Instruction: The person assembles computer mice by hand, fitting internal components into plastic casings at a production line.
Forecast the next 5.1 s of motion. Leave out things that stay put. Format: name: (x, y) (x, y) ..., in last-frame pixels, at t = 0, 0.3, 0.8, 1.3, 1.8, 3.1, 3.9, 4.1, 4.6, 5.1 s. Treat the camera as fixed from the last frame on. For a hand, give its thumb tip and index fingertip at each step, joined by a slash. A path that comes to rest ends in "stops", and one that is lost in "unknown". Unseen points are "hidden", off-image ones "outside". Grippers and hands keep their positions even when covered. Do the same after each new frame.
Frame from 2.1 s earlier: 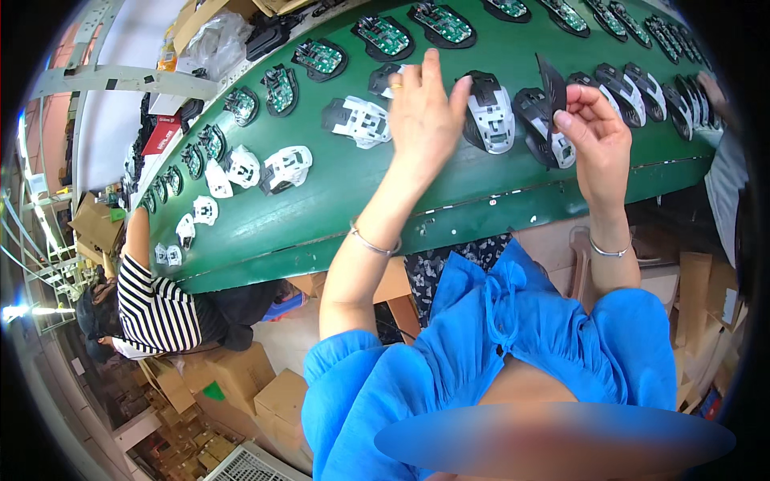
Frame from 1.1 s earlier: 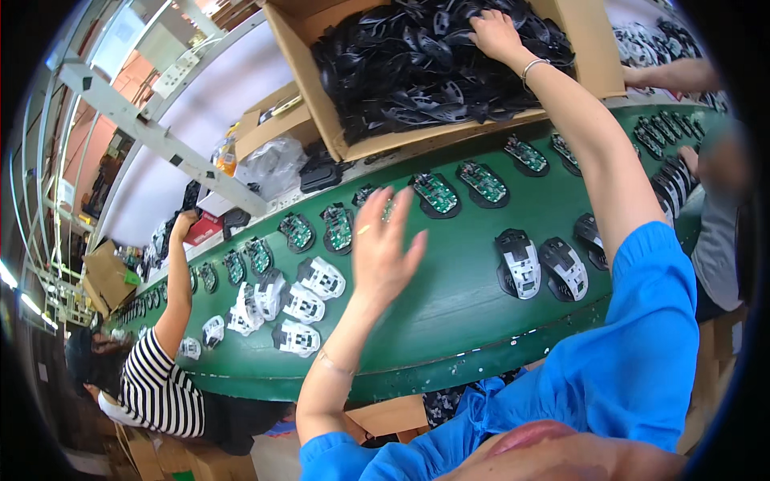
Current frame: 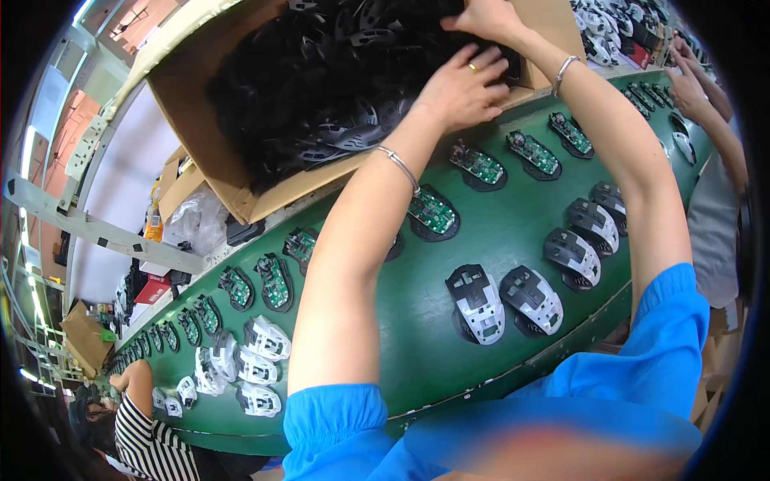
bunch of black side panels: hidden hidden hidden hidden (361, 57) (488, 203) (169, 351) (175, 331) (277, 306) hidden
left hand: (501, 116)/(509, 89) (491, 102)/(498, 71) (468, 95)/(457, 43) (438, 86)/(412, 46) (297, 70)/(277, 72) (308, 305)/(301, 300) (228, 386)/(215, 390) (226, 389)/(215, 394) (222, 388)/(212, 390) (338, 394)/(315, 377)
right hand: (444, 21)/outside outside outside outside (379, 11)/(366, 10) (467, 155)/(453, 142) (147, 331)/(157, 327) (146, 312)/(159, 309) (249, 296)/(252, 273) (399, 365)/(382, 308)

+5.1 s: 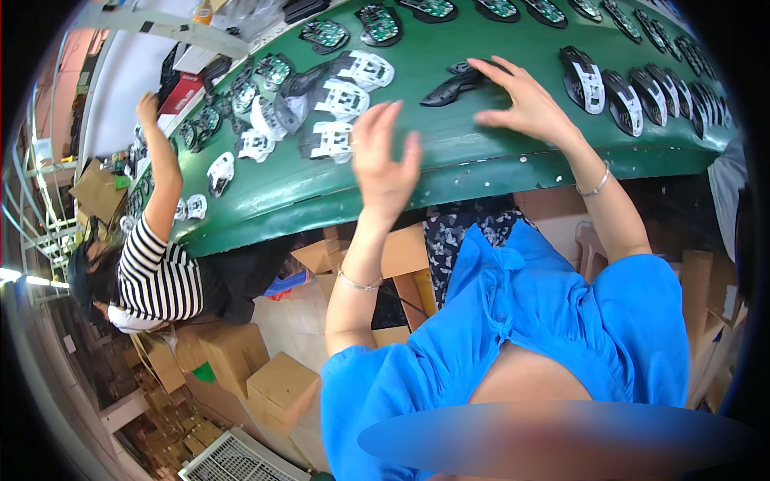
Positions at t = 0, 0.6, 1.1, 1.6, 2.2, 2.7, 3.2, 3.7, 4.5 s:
white mouse shell: (365, 70) (365, 70) (364, 67) (423, 100) (440, 114) (435, 105) (476, 108) (504, 86) (498, 111)
black mouse side panel: (452, 88) (491, 81) (492, 91) (509, 85) (465, 115) (462, 113) (484, 139) (490, 119) (477, 131)
left hand: (414, 136)/(398, 106) (360, 140)/(349, 126) (341, 81)/(361, 46) (405, 102)/(426, 89) (399, 114)/(458, 103) (469, 137)/(431, 100) (487, 152)/(436, 99) (476, 148)/(449, 95) (469, 145)/(466, 97)
right hand: (479, 122)/(471, 61) (500, 92)/(497, 75) (503, 90)/(499, 82) (520, 87)/(521, 82) (484, 130)/(489, 124) (477, 144)/(491, 136) (492, 136)/(483, 107) (501, 102)/(499, 93) (504, 143)/(495, 116)

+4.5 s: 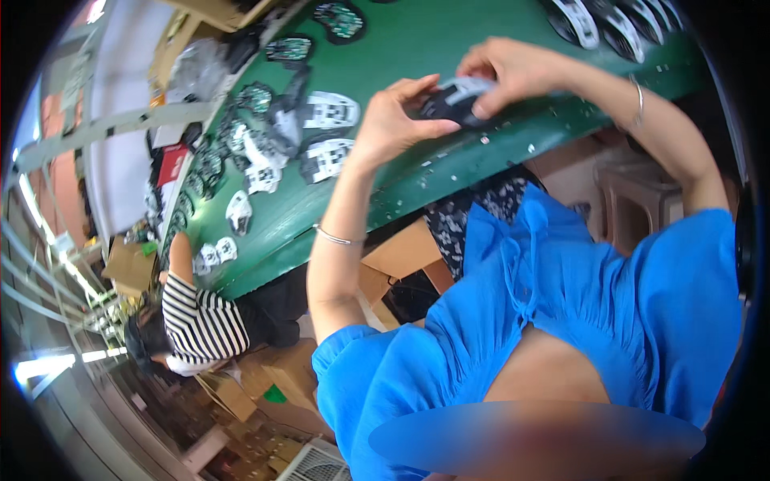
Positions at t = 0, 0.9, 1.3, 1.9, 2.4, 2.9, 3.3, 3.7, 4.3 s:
white mouse shell: (457, 99) outside stops
white mouse shell: (328, 111) (334, 108) (346, 114) (293, 61) (298, 86) (324, 93) (386, 79) (463, 41) (468, 56)
black mouse side panel: hidden (296, 84) (382, 22) (387, 33) (344, 68) (400, 87) (437, 98) (464, 58) (461, 68)
left hand: (453, 130)/(436, 79) (332, 127)/(338, 88) (341, 122)/(341, 84) (297, 62)/(303, 46) (273, 82)/(346, 47) (412, 105)/(318, 58) (451, 110)/(381, 47) (461, 81)/(441, 47) (460, 88)/(453, 51)
right hand: (487, 117)/(472, 89) (310, 72)/(305, 73) (382, 18)/(379, 17) (397, 38)/(381, 29) (367, 75)/(379, 43) (434, 106)/(397, 48) (429, 69)/(431, 62) (474, 53)/(455, 6) (486, 74)/(475, 58)

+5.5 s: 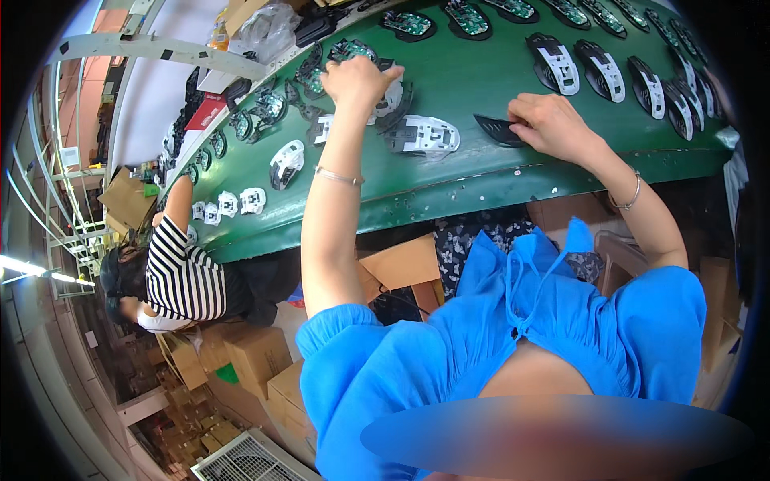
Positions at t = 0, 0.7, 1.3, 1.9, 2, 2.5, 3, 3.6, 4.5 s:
white mouse shell: (387, 96) (463, 80) (485, 63) (488, 66) (485, 71) (493, 64) (508, 76) (506, 88) (529, 113)
black mouse side panel: (498, 130) (486, 85) (522, 65) (508, 72) (500, 76) (508, 73) (526, 83) (518, 92) (548, 139)
left hand: (397, 74)/(358, 70) (448, 112)/(488, 64) (458, 47)/(466, 30) (501, 61)/(489, 45) (499, 69)/(485, 51) (510, 67)/(480, 41) (508, 105)/(498, 40) (446, 64)/(511, 59) (538, 165)/(495, 71)
right hand: (516, 128)/(518, 121) (509, 87)/(504, 89) (544, 81)/(543, 75) (524, 80)/(543, 79) (517, 81)/(532, 81) (529, 82)/(543, 86) (545, 92)/(559, 95) (539, 100)/(555, 105) (568, 129)/(552, 106)

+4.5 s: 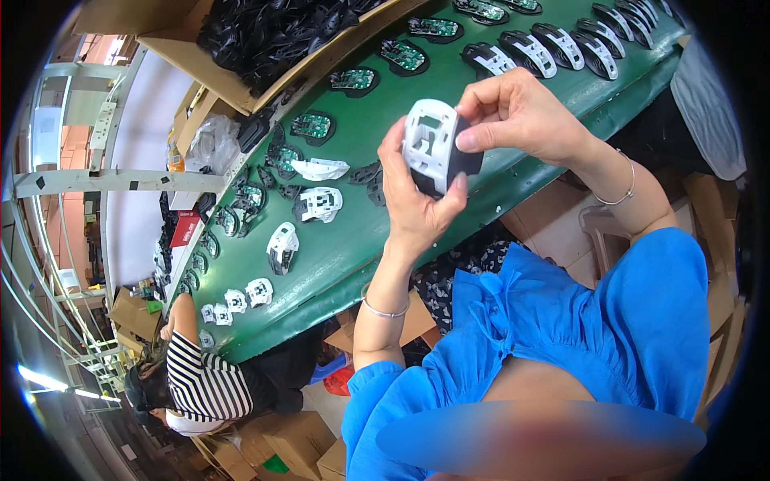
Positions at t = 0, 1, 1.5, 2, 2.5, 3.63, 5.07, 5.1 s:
white mouse shell: (432, 144) (475, 130) (467, 103) (424, 103) stops
white mouse shell: (374, 191) (374, 191) (374, 191) (396, 186) (365, 203) (321, 222) (414, 189) (411, 188)
black mouse side panel: (366, 176) (366, 176) (370, 168) (375, 160) (404, 133) (345, 215) (422, 197) (419, 195)
left hand: (462, 178)/(404, 122) (468, 176)/(458, 155) (373, 154)/(358, 137) (415, 194)/(425, 159) (386, 214)/(358, 188) (334, 181)/(361, 163) (419, 210)/(408, 178) (418, 210)/(407, 178)
right hand: (463, 141)/(449, 130) (484, 145)/(468, 127) (457, 107)/(473, 76) (402, 139)/(387, 134) (399, 112)/(387, 103) (374, 197)/(403, 185) (440, 190)/(423, 165) (440, 189)/(423, 166)

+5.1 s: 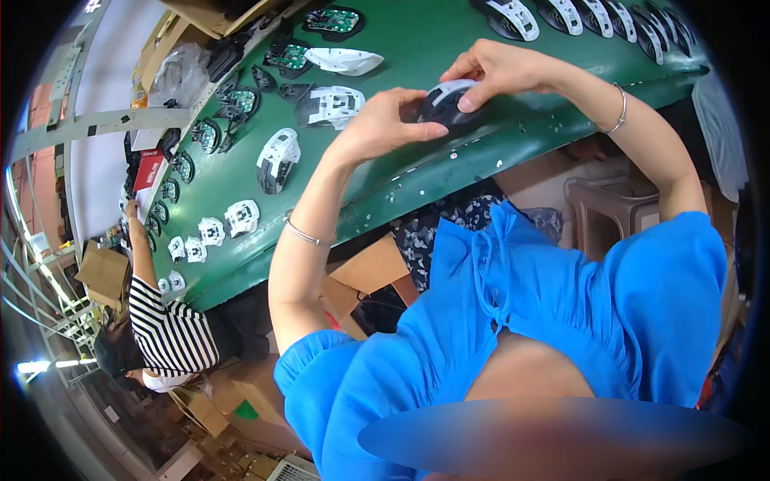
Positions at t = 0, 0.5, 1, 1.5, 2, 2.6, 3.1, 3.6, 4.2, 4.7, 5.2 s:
white mouse shell: (449, 101) (451, 105) (440, 15) stops
white mouse shell: (344, 60) (344, 60) (344, 60) (344, 60) (344, 60) (356, 58) (345, 91) (340, 85) (324, 94) (327, 106) (327, 114)
white mouse shell: (332, 107) (332, 107) (332, 107) (339, 109) (252, 165) stops
white and black mouse shell: (278, 160) (278, 160) (278, 160) (278, 160) (248, 218) stops
black mouse side panel: (451, 112) (436, 106) hidden hidden hidden hidden hidden hidden hidden hidden hidden
black mouse side panel: (294, 91) (294, 91) (299, 88) (303, 85) (359, 80) (439, 81) (452, 63) (436, 52) (369, 88) (374, 93) (376, 100)
left hand: (440, 131)/(424, 99) (420, 117)/(408, 90) (332, 80)/(311, 65) (369, 111)/(351, 86) (276, 159)/(254, 142) (348, 61)/(346, 17) (354, 89)/(323, 104) (344, 79)/(338, 70) (320, 67)/(363, 43) (341, 72)/(367, 53) (366, 71)/(371, 64)
right hand: (467, 113)/(445, 89) (455, 104)/(440, 90) (442, 42)/(465, 15) (320, 90)/(320, 84) (316, 83)/(310, 79) (451, 76)/(457, 83) (460, 60)/(461, 57) (449, 50)/(445, 33) (401, 78)/(380, 37) (399, 77)/(388, 53) (395, 93)/(393, 83)

